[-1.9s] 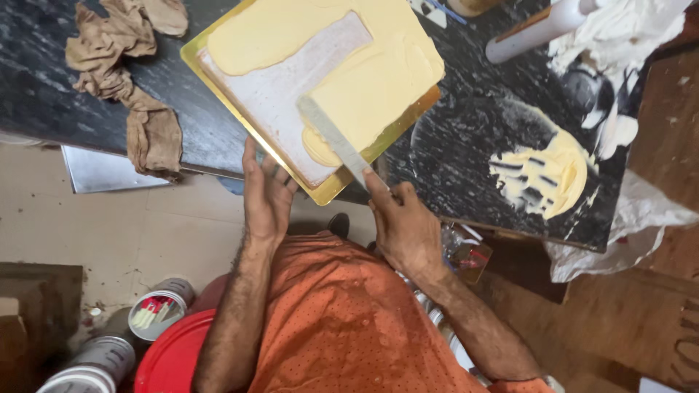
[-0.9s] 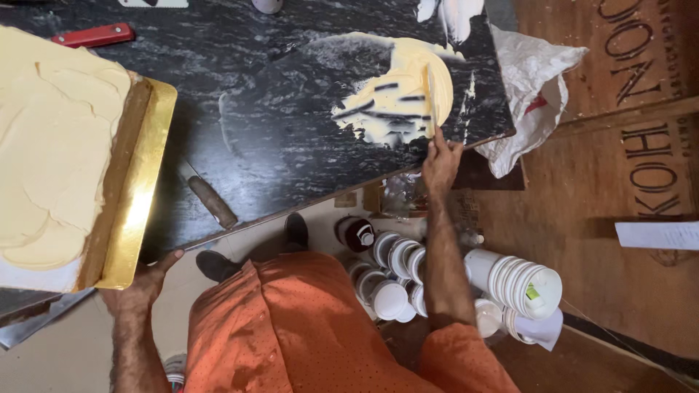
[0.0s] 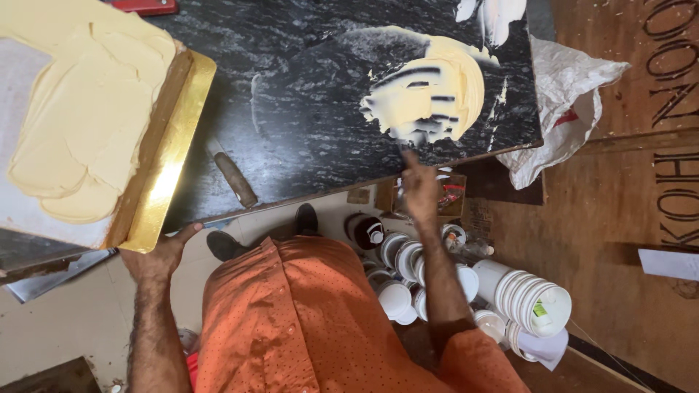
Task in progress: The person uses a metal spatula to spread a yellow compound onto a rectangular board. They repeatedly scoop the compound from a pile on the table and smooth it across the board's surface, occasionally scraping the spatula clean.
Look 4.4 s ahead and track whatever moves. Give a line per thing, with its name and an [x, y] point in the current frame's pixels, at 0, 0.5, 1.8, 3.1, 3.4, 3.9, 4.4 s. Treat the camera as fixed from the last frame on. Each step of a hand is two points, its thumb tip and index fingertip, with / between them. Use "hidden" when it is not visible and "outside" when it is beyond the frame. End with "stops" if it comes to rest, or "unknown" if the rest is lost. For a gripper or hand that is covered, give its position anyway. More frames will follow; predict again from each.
rectangular frosted cake on gold board: [79, 126] [54, 126] [31, 128] [57, 127] [52, 131] [36, 144] [6, 155]
metal spatula with blue handle: [404, 144] [380, 167] [155, 180] [374, 153] [435, 141] [336, 192] [222, 155]
left hand: [203, 226]/[156, 206] [114, 232]/[86, 220] [97, 265]/[29, 214] [18, 288]/[76, 214] outside/[46, 211] [17, 266]/[45, 226] outside
right hand: [406, 166]/[400, 155] [384, 184]/[386, 167] [208, 192]/[164, 180] [377, 180]/[376, 158] [443, 155]/[445, 137] [342, 226]/[344, 203] [258, 196]/[240, 167]

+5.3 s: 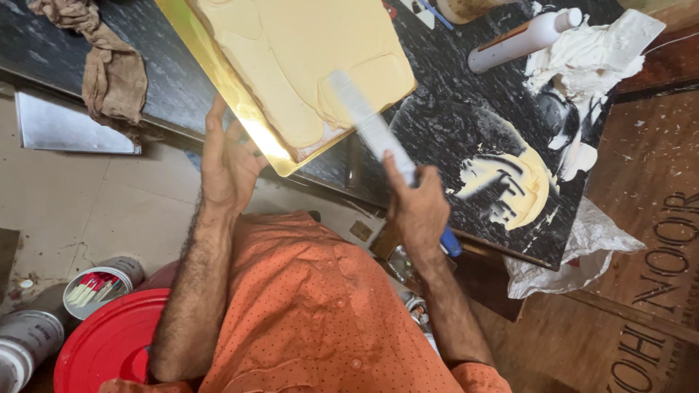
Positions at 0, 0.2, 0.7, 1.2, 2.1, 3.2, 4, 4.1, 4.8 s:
rectangular frosted cake on gold board: [293, 60] [295, 65] [302, 67] [301, 52] [317, 63] [310, 52] stops
metal spatula with blue handle: [386, 147] [411, 125] [405, 151] [423, 115] [432, 131] [424, 86] [413, 90] [370, 105] [424, 125]
left hand: [208, 119]/[225, 91] [212, 119]/[227, 90] [250, 138]/[259, 117] [170, 117]/[236, 98] [193, 130]/[258, 114] [171, 121]/[230, 98] [203, 119]/[238, 100] [209, 123]/[241, 103] [189, 117]/[251, 96]
right hand: [397, 181]/[389, 154] [412, 163]/[411, 135] [412, 180]/[405, 152] [422, 159]/[426, 132] [428, 177]/[436, 153] [426, 128]/[430, 102] [419, 130]/[418, 105] [382, 152]/[378, 123] [427, 169]/[433, 143]

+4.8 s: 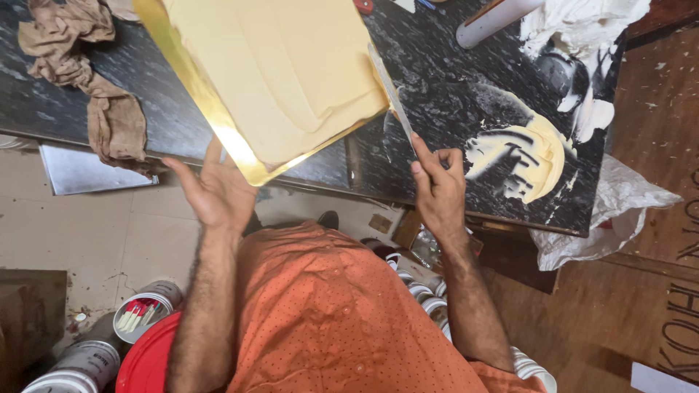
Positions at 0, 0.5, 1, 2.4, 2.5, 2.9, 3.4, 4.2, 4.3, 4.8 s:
rectangular frosted cake on gold board: [273, 66] [267, 66] [273, 71] [299, 104] [297, 98] [287, 88] [290, 93] [270, 69] [276, 61] [277, 68]
metal spatula with blue handle: [403, 120] [319, 158] [404, 103] [513, 220] [476, 201] [462, 168] [530, 187] [454, 191] [503, 184] [495, 197]
left hand: [164, 162]/[226, 124] [211, 165]/[250, 140] [182, 179]/[248, 144] [240, 165]/[222, 134] [237, 158]/[220, 128] [225, 141]/[211, 114] [230, 142]/[225, 122] [216, 118]/[198, 99] [218, 119]/[200, 98] [213, 123]/[204, 101]
right hand: [414, 164]/[415, 137] [347, 187]/[336, 158] [414, 144]/[413, 117] [501, 235]/[514, 226] [471, 224]/[479, 213] [461, 202]/[469, 182] [511, 224]/[520, 203] [470, 221]/[469, 190] [487, 225]/[484, 193] [488, 216]/[502, 204]

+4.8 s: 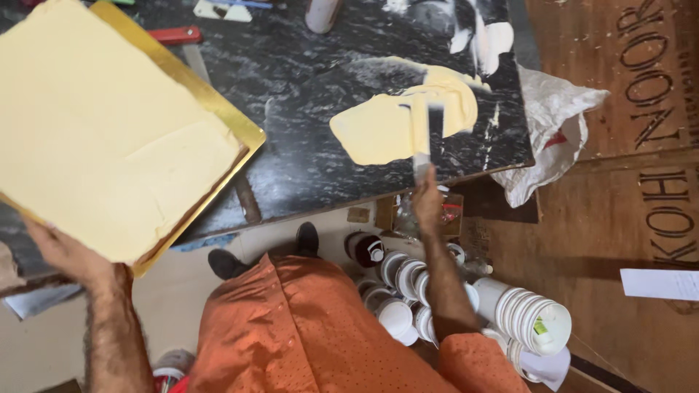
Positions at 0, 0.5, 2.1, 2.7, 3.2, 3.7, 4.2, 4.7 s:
rectangular frosted cake on gold board: [109, 133] [97, 150] [159, 169] [79, 143] [38, 160] [39, 157] [38, 153] [48, 137]
metal spatula with blue handle: [422, 162] [348, 190] [387, 217] [131, 88] outside outside outside [88, 186]
left hand: [53, 219]/[39, 199] [56, 222]/[28, 210] [54, 210]/[27, 200] [65, 208]/[44, 189] [54, 198]/[29, 175] [58, 192]/[30, 170] [62, 192]/[32, 172] [72, 186]/[41, 167]
right hand: [421, 182]/[431, 165] [363, 202]/[359, 201] [403, 241]/[396, 222] [152, 103]/[133, 70] outside outside outside [89, 192]/[87, 175]

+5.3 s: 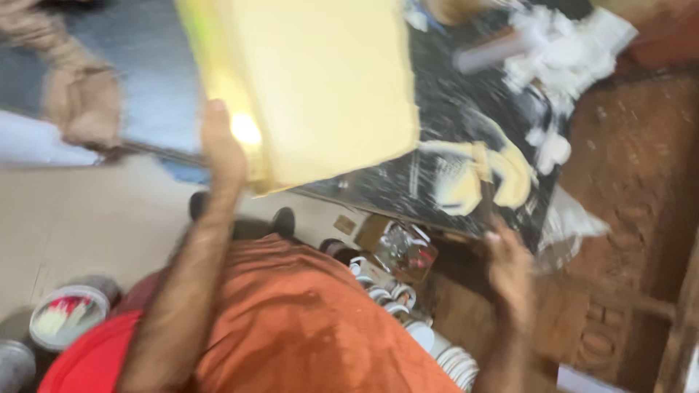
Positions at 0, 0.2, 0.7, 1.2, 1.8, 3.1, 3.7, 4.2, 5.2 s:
rectangular frosted cake on gold board: [311, 82] [277, 78] [265, 86] [282, 94] [302, 66] [258, 33] [248, 49] [267, 59] [287, 82]
metal spatula with blue handle: [487, 202] [474, 220] [441, 222] [456, 226] [496, 168] [298, 110] [251, 39] [318, 135] [456, 203]
left hand: [219, 104]/[221, 94] [202, 108]/[196, 83] [192, 115]/[205, 97] [206, 106]/[222, 86] [220, 166]/[235, 147] [224, 130]/[251, 111] [192, 115]/[246, 101] [151, 90]/[235, 79] [247, 172]/[219, 141]
right hand: [488, 231]/[492, 215] [470, 235]/[476, 224] [438, 234]/[448, 229] [457, 244]/[459, 228] [510, 198]/[495, 161] [340, 117]/[309, 104] [294, 75]/[263, 51] [360, 147]/[325, 126] [451, 220]/[456, 207]

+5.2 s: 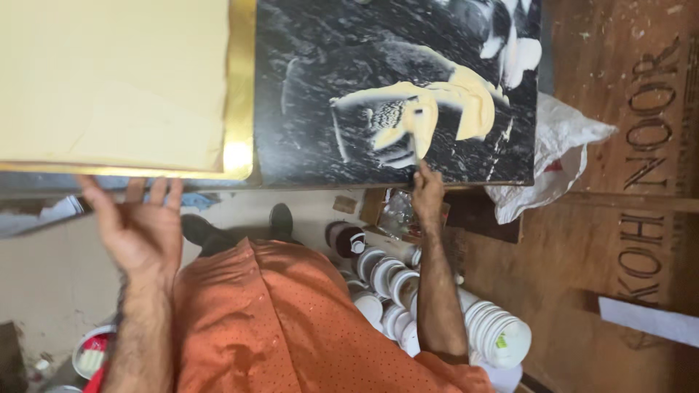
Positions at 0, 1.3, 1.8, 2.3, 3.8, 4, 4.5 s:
rectangular frosted cake on gold board: [120, 82] [128, 84] [59, 87] [50, 78] [175, 79] [199, 90] [186, 92]
metal spatula with blue handle: [419, 155] [431, 193] [42, 75] [38, 122] [455, 173] [440, 168] [384, 172]
left hand: [87, 198]/[78, 169] outside/[15, 107] outside/[41, 73] outside/[42, 48] [101, 217]/[120, 194] [106, 208]/[123, 181] [104, 199]/[110, 180]
right hand: [418, 175]/[421, 160] [433, 201]/[422, 173] [75, 71]/[26, 64] [30, 106]/[21, 109] [449, 192]/[454, 180] [435, 183]/[437, 168] [389, 197]/[394, 171]

